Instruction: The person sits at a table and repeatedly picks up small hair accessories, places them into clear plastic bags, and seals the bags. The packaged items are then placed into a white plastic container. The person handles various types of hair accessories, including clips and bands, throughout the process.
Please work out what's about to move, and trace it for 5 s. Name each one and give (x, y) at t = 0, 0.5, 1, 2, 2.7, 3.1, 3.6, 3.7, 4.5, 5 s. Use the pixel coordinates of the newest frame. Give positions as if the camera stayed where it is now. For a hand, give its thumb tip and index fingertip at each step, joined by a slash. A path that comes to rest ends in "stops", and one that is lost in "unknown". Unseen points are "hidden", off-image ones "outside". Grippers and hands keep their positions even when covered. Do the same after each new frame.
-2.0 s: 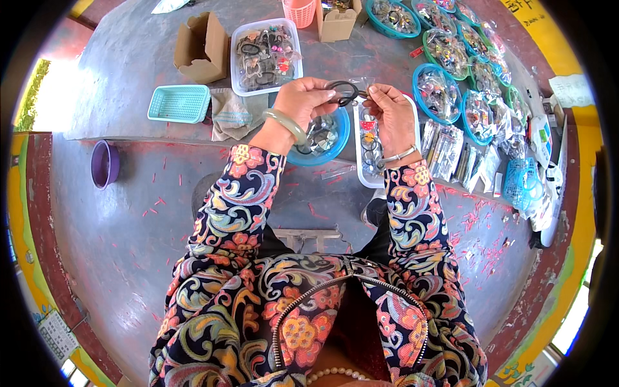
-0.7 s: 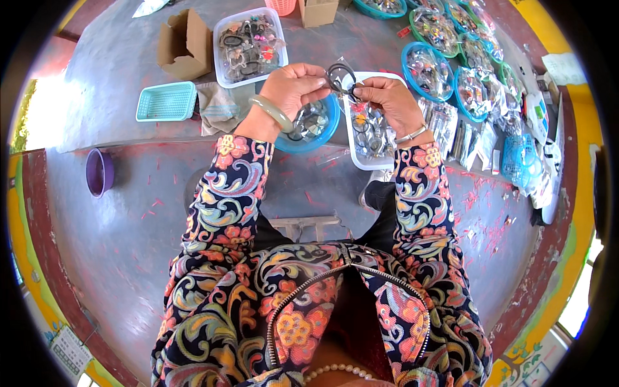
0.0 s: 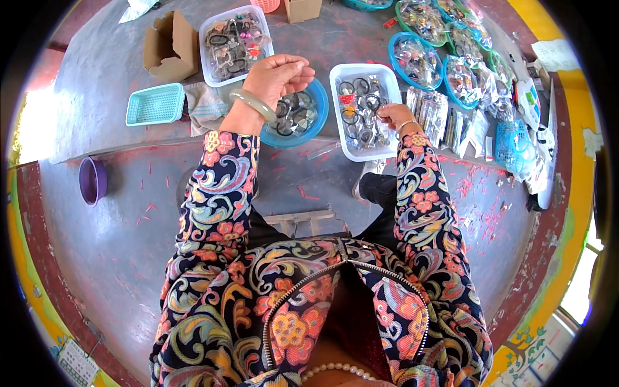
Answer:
hair tie with beige bow in clear bag: hidden hidden hidden (306, 121) (329, 59) (316, 61) (331, 83) (334, 80) (328, 78) (325, 73)
left hand: (302, 61)/(308, 63) (279, 45)/(291, 47) (243, 31)/(261, 35) (261, 39)/(275, 44) (279, 44)/(287, 49) (316, 68)/(316, 68) (332, 89)/(327, 90) (332, 85)/(328, 85) (313, 69)/(315, 72) (318, 74)/(319, 74)
right hand: (381, 111)/(380, 113) (363, 98)/(362, 99) (319, 113)/(319, 107) (317, 116)/(314, 110) (340, 71)/(338, 69) (325, 76)/(330, 73) (338, 73)/(337, 70) (343, 69)/(342, 66) (339, 76)/(335, 72) (339, 74)/(334, 69)

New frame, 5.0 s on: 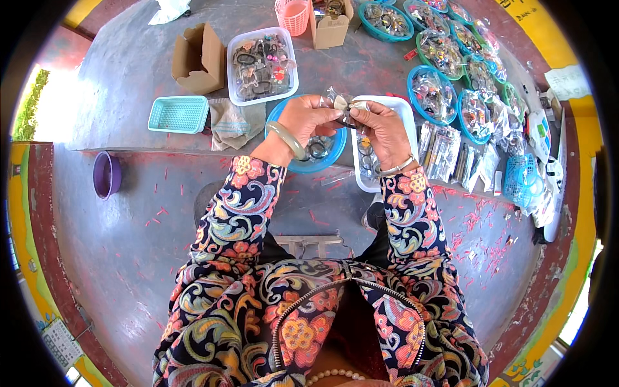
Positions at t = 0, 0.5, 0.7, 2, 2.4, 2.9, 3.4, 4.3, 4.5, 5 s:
left hand: (337, 109)/(338, 108) (334, 107)/(337, 104) (331, 104)/(332, 102) (324, 92)/(331, 99) (323, 92)/(325, 99) (333, 104)/(338, 100) (339, 108)/(344, 105) (343, 111)/(346, 111) (333, 102)/(337, 101) (333, 102)/(337, 100)
right hand: (357, 110)/(353, 105) (356, 110)/(352, 106) (351, 118)/(348, 111) (361, 107)/(358, 104) (355, 112)/(353, 110) (356, 108)/(352, 108) (360, 102)/(355, 103) (365, 97)/(359, 100) (358, 100)/(353, 104) (356, 103)/(353, 104)

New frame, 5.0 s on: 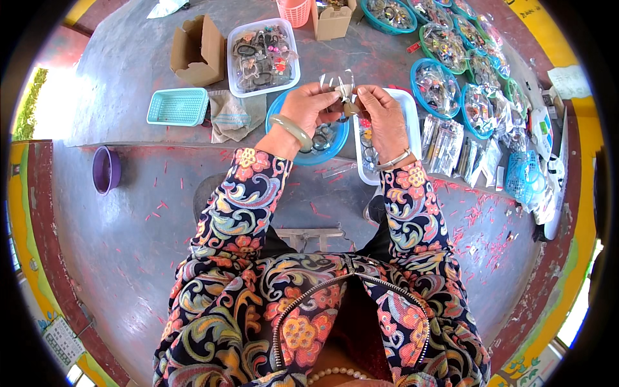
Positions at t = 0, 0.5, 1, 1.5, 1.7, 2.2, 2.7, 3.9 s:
hair tie with beige bow in clear bag: (341, 96) (343, 94) (346, 92) (389, 136) (385, 154) (379, 162) (381, 163) hidden
left hand: (335, 93)/(339, 91) (330, 85)/(336, 87) (325, 84)/(335, 88) (322, 82)/(333, 86) (325, 83)/(335, 87) (328, 85)/(337, 89) (327, 84)/(338, 88) (272, 56)/(290, 55)
right hand: (359, 94)/(355, 95) (348, 103)/(348, 102) (359, 101)/(356, 101) (392, 137)/(395, 136) (393, 146)/(393, 146) (386, 156)/(387, 157) (385, 158)/(386, 159) (314, 144)/(312, 130)

